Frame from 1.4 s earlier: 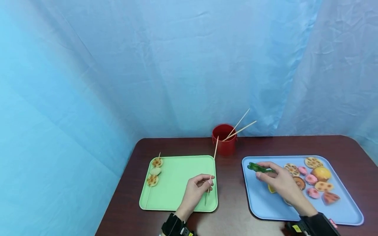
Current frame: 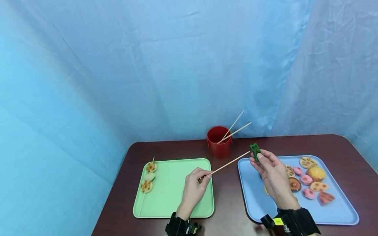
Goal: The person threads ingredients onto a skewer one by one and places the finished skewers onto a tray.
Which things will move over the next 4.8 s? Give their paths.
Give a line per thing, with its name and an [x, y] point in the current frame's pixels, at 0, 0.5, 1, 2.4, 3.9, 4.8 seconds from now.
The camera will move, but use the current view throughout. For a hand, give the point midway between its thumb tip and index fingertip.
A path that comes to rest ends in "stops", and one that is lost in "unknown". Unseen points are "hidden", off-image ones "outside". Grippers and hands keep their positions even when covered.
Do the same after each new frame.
green pepper piece: [256, 151] [255, 151] [250, 154] [238, 166] [220, 177] [215, 176]
left hand: [213, 173] [215, 175] [215, 176] [219, 181] [219, 180] [214, 179]
right hand: [258, 152] [258, 152] [254, 154] [242, 163] [242, 167] [272, 185]

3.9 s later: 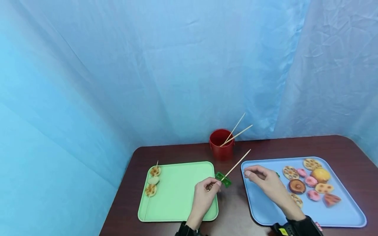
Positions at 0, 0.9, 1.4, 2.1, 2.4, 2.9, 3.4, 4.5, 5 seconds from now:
bamboo skewer: [227, 174] [222, 173] [223, 173] [223, 174] [223, 174] [226, 177] [231, 182] stops
green pepper piece: [223, 180] [218, 178] [219, 179] [219, 180] [219, 180] [222, 183] [225, 188] stops
yellow pepper piece: [276, 190] [276, 190] [276, 192] [276, 188] [274, 182] [271, 174] [266, 166] [259, 165] [257, 166]
left hand: [222, 182] [217, 182] [217, 182] [218, 183] [218, 183] [220, 186] [224, 191] stops
right hand: [245, 169] [276, 187] [274, 190] [275, 186] [274, 181] [271, 170] [268, 163] [261, 162] [261, 162]

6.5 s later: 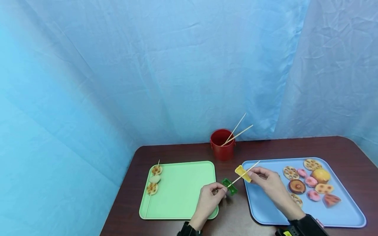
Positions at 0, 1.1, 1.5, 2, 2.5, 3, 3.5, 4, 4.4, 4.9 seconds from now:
yellow pepper piece: [243, 174] [237, 180] [234, 180] [231, 179] [232, 179] [232, 179] [232, 179] [231, 179] [232, 180] [234, 182]
green pepper piece: [268, 178] [268, 178] [268, 178] [268, 178] [271, 177] [271, 177] [271, 179] [267, 174] [263, 168] [263, 163]
right hand: [247, 171] [249, 169] [267, 163] [270, 172] [271, 175] [273, 177] [274, 181] [271, 177] [265, 171] [265, 164]

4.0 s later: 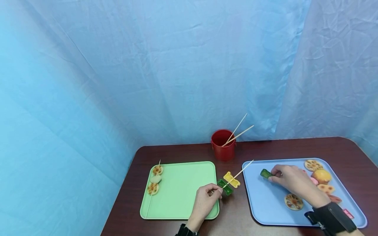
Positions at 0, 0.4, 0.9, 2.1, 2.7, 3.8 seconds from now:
green pepper piece: [268, 174] [263, 169] [263, 163] [259, 161] [254, 164] [242, 174]
right hand: [271, 177] [266, 172] [265, 165] [262, 162] [258, 164] [247, 173]

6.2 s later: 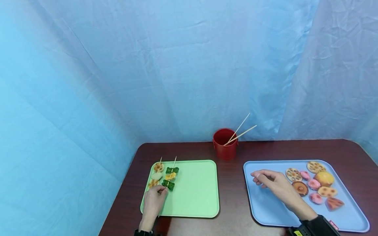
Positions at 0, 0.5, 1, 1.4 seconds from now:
bamboo skewer: [168, 182] [165, 185] [166, 187] [170, 172]
left hand: [169, 188] [166, 190] [167, 187] [186, 176]

